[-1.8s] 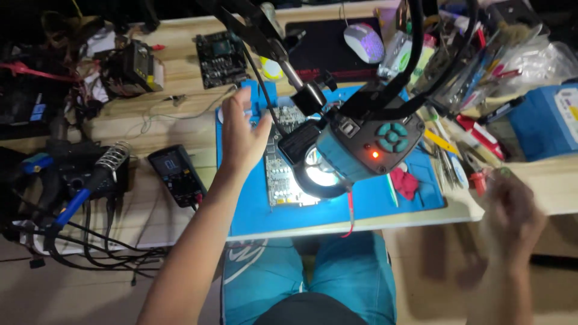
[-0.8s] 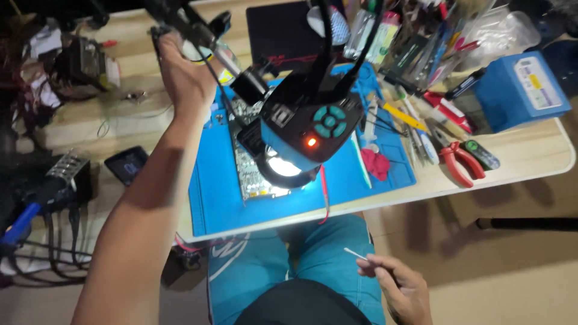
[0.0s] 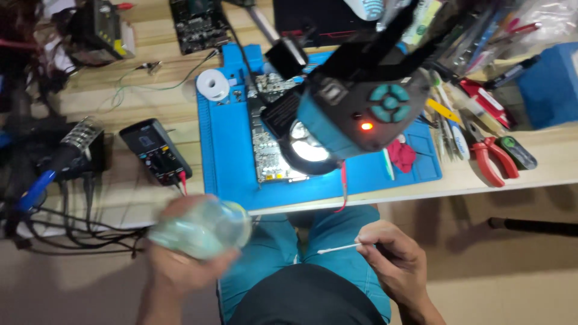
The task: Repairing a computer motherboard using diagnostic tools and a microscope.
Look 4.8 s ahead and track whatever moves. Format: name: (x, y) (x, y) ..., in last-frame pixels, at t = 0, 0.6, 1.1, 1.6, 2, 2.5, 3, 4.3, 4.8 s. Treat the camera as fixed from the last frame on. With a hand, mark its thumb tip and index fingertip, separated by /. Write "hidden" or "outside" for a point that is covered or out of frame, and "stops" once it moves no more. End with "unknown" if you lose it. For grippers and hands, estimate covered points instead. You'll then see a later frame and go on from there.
clear glass bottle with yellow label: (201, 230) (268, 251) (272, 250) (272, 241) (271, 238) (264, 224) (215, 190) stops
white cotton swab: (342, 248) (343, 248) (314, 244) (305, 234) (304, 231) (340, 209) (335, 150) hidden hidden
left hand: (232, 252)/(199, 201) (274, 269)/(272, 224) (273, 264)/(280, 219) (263, 254)/(273, 210) (261, 249)/(273, 208) (267, 247)/(259, 198) (248, 201)/(208, 167) stops
right hand: (359, 251)/(361, 243) (367, 255)/(377, 244) (333, 253)/(331, 243) (326, 237)/(335, 227) (325, 234)/(336, 218) (370, 211)/(381, 193) (338, 152)/(337, 153) (322, 169)/(327, 145) (319, 173)/(322, 140)

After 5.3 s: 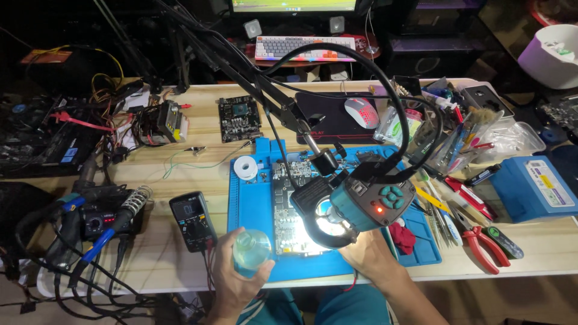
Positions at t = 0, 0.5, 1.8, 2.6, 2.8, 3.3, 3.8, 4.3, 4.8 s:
right hand: (337, 238)/(336, 220) (334, 238)/(336, 222) (332, 236)/(342, 204) (337, 232)/(340, 207) stops

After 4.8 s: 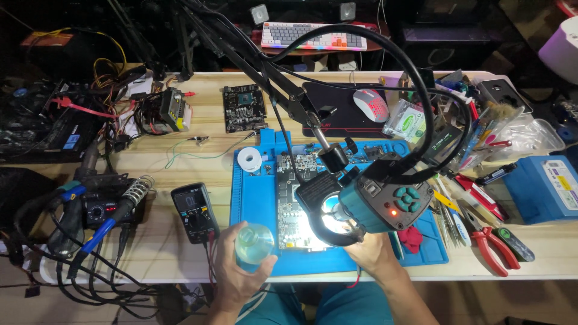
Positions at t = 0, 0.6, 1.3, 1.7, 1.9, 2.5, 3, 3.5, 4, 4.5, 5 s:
clear glass bottle with yellow label: (254, 245) (253, 245) (254, 244) (253, 244) (253, 244) (253, 240) (257, 245) (273, 254) (283, 262) stops
white cotton swab: hidden hidden hidden hidden hidden hidden (364, 242) (347, 278) (326, 271) (306, 263) (305, 262)
left hand: (273, 257)/(245, 223) (273, 256)/(244, 222) (273, 256)/(245, 222) (272, 256)/(245, 222) (273, 256)/(245, 222) (277, 255)/(244, 216) (277, 254)/(250, 224) (271, 268)/(263, 230) (268, 272)/(271, 234) (270, 274)/(276, 236) (269, 278)/(277, 235)
right hand: (334, 230)/(345, 204) (337, 229)/(347, 202) (339, 228)/(345, 206) (341, 228)/(345, 209) (342, 227)/(344, 210) (356, 227)/(352, 220) (369, 259)/(363, 251) (369, 286)/(383, 277) (343, 275)/(348, 276) (327, 275)/(337, 271) (327, 275)/(338, 271)

